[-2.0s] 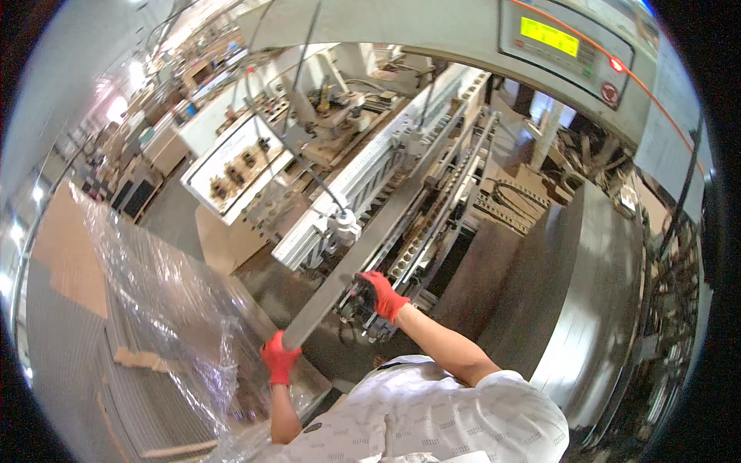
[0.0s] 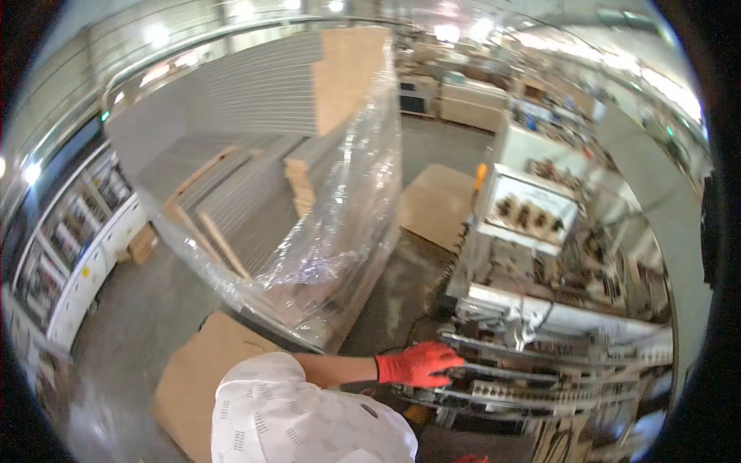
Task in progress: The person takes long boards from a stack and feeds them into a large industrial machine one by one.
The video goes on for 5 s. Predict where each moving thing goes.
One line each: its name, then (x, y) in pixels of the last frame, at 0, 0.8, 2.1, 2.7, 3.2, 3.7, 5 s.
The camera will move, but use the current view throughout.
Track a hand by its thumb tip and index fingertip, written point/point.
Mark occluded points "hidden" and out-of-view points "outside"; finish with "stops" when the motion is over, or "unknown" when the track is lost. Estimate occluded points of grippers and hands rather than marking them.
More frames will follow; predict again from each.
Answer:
long grey laminated board: hidden (254, 74) (429, 329) (477, 345) (481, 338) stops
left hand: (444, 382)/(463, 360) (317, 67)/(293, 68) (391, 280)/(391, 254) (318, 282)/(324, 278) (334, 291)/(334, 282) (333, 290)/(335, 283) (353, 309)/(362, 288)
right hand: (478, 453)/(483, 454) (455, 370)/(460, 361) (507, 400)/(509, 383) (512, 355)/(526, 363) (510, 354)/(525, 354) (511, 360)/(527, 355) (490, 383)/(495, 378)

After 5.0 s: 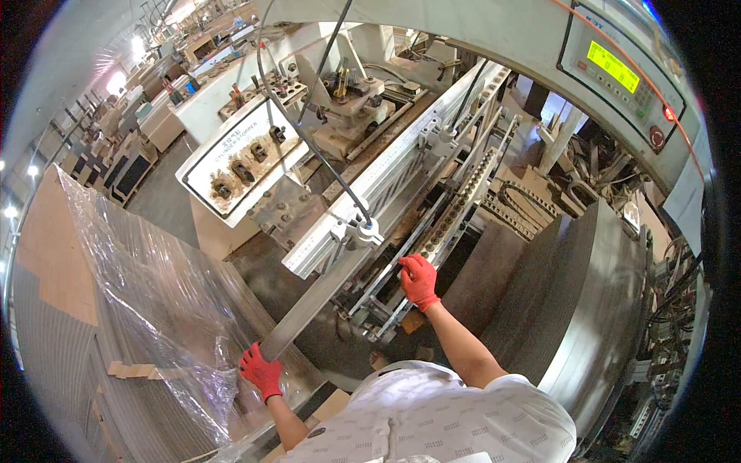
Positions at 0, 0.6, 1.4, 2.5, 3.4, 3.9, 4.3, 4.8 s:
long grey laminated board: (357, 252) (355, 255) (373, 245) (535, 292) hidden hidden hidden hidden
left hand: (274, 361)/(256, 346) (285, 351)/(262, 336) (308, 344)/(297, 324) (392, 326)/(384, 299) (289, 291)/(285, 283) (45, 280)/(39, 307) (39, 307)/(35, 316) (108, 335)/(90, 322)
right hand: (406, 269)/(403, 263) (404, 269)/(403, 262) (360, 297)/(366, 285) (512, 310)/(531, 314) (412, 300)/(413, 289) (368, 302)/(366, 295) (367, 303)/(366, 296) (349, 307)/(346, 295)

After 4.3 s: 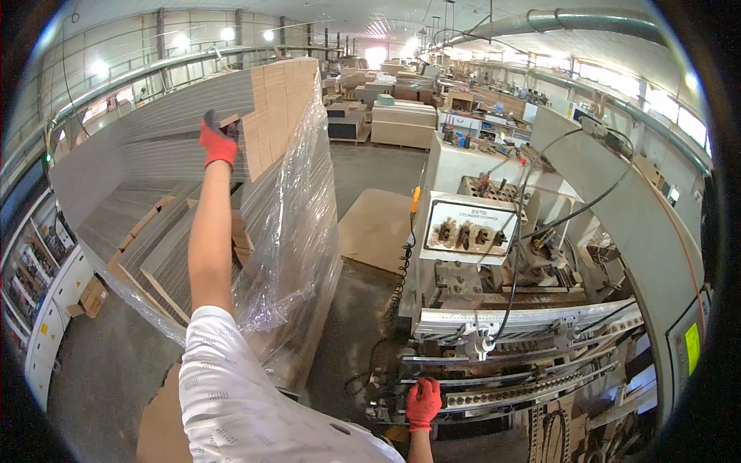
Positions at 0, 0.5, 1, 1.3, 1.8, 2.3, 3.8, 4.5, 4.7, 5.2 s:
long grey laminated board: (185, 134) (224, 143) (363, 319) (398, 347) (406, 369) (433, 352) stops
left hand: (227, 113)/(214, 110) (291, 205)/(284, 181) (275, 212)/(295, 195) (258, 240)/(257, 226) (263, 298)/(270, 288) (285, 334)/(286, 322) (311, 346)/(304, 319) (316, 347)/(317, 325) (316, 347)/(317, 325) (331, 349)/(331, 326)
right hand: (417, 387)/(422, 382) (413, 375)/(420, 367) (474, 405)/(468, 406) (520, 414)/(509, 412) (512, 396)/(512, 392) (476, 354)/(482, 355) (479, 379)/(485, 372) (466, 394)/(468, 389) stops

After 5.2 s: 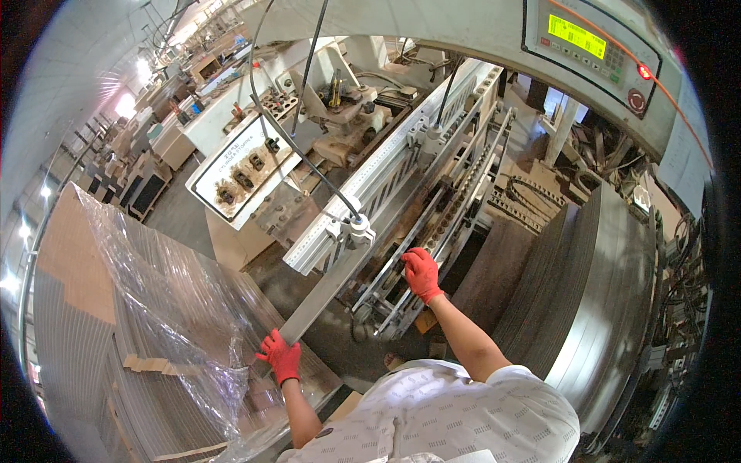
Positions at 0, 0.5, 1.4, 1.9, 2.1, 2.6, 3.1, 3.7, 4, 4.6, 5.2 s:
long grey laminated board: (352, 257) (364, 251) (522, 265) (548, 286) (548, 284) (548, 284) hidden hidden hidden hidden hidden
long grey laminated board: hidden hidden hidden hidden hidden hidden hidden (68, 354) (72, 359) (191, 338) (348, 312)
left hand: (295, 345)/(274, 333) (301, 343)/(289, 327) (430, 331)/(426, 303) (394, 317)/(390, 304) (394, 317)/(390, 303) (395, 317)/(391, 303) (159, 292)/(150, 297) (64, 321)/(61, 336) (109, 339)/(93, 331) (141, 343)/(131, 327) (214, 370)/(208, 361)
right hand: (409, 263)/(405, 257) (376, 281)/(376, 278) (499, 274)/(519, 277) (531, 316)/(538, 305) (512, 333)/(519, 320) (472, 296)/(477, 282) (369, 296)/(368, 290) (371, 294)/(371, 290) (366, 298)/(364, 292) (423, 262)/(417, 266) (510, 225)/(487, 212)

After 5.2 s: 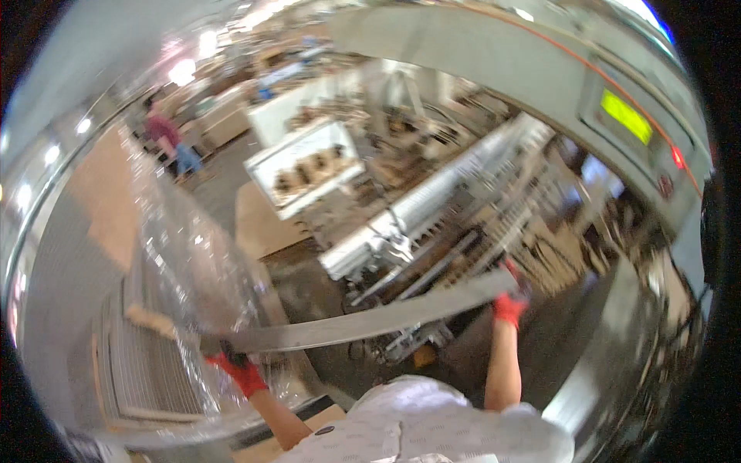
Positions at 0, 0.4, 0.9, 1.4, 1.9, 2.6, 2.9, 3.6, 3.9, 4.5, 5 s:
long grey laminated board: (365, 324) (368, 311) (380, 283) (377, 279) (380, 276) (382, 275) (377, 277) (382, 273) (382, 273) (383, 270) (442, 311)
left hand: (214, 345)/(210, 336) (240, 366)/(214, 376) (265, 374)/(254, 365) (263, 362)/(253, 354) (268, 361)/(250, 352) (291, 356)/(269, 336) (290, 352)/(272, 335) (288, 353)/(271, 335) (304, 344)/(289, 324) (314, 334)/(304, 316) (347, 369)/(343, 342)
right hand: (530, 279)/(511, 262) (465, 248)/(460, 250) (421, 252)/(433, 246) (426, 256)/(434, 241) (428, 256)/(434, 240) (429, 285)/(428, 274) (428, 288)/(424, 279) (427, 290)/(424, 281) (426, 291)/(425, 282) (388, 301)/(389, 298) (461, 303)/(452, 301)

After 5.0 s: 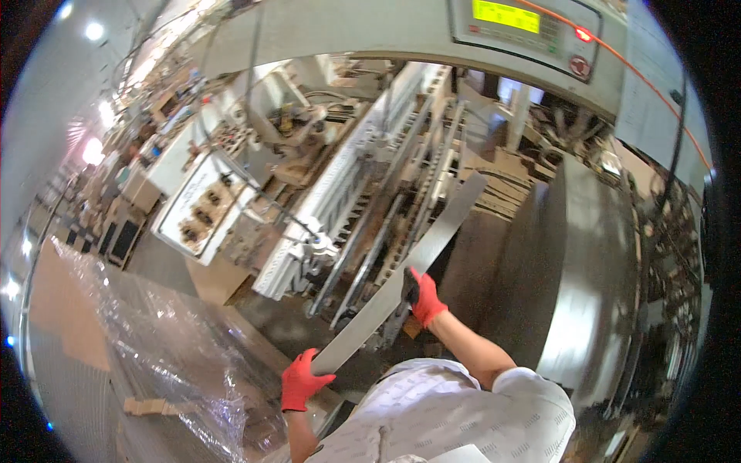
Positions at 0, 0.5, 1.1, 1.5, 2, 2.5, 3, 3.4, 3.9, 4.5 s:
long grey laminated board: (399, 284) (496, 258) (526, 264) hidden hidden hidden hidden hidden hidden hidden
long grey laminated board: hidden hidden hidden hidden (72, 402) (76, 407) (99, 397) (239, 372) (346, 290) (330, 274)
left hand: (333, 376)/(318, 353) (426, 334)/(421, 311) (381, 315)/(375, 303) (351, 313)/(345, 305) (70, 342)/(71, 375) (75, 375)/(67, 376) (163, 372)/(140, 367) (154, 411)/(146, 389) (241, 399)/(241, 390) (258, 402)/(252, 395)
right hand: (416, 268)/(406, 270) (475, 270)/(494, 271) (498, 309)/(510, 302) (363, 303)/(357, 295) (360, 300)/(360, 298) (358, 305)/(359, 302) (326, 303)/(314, 301) (415, 257)/(405, 257) (397, 224)/(405, 223) (362, 235)/(366, 223)

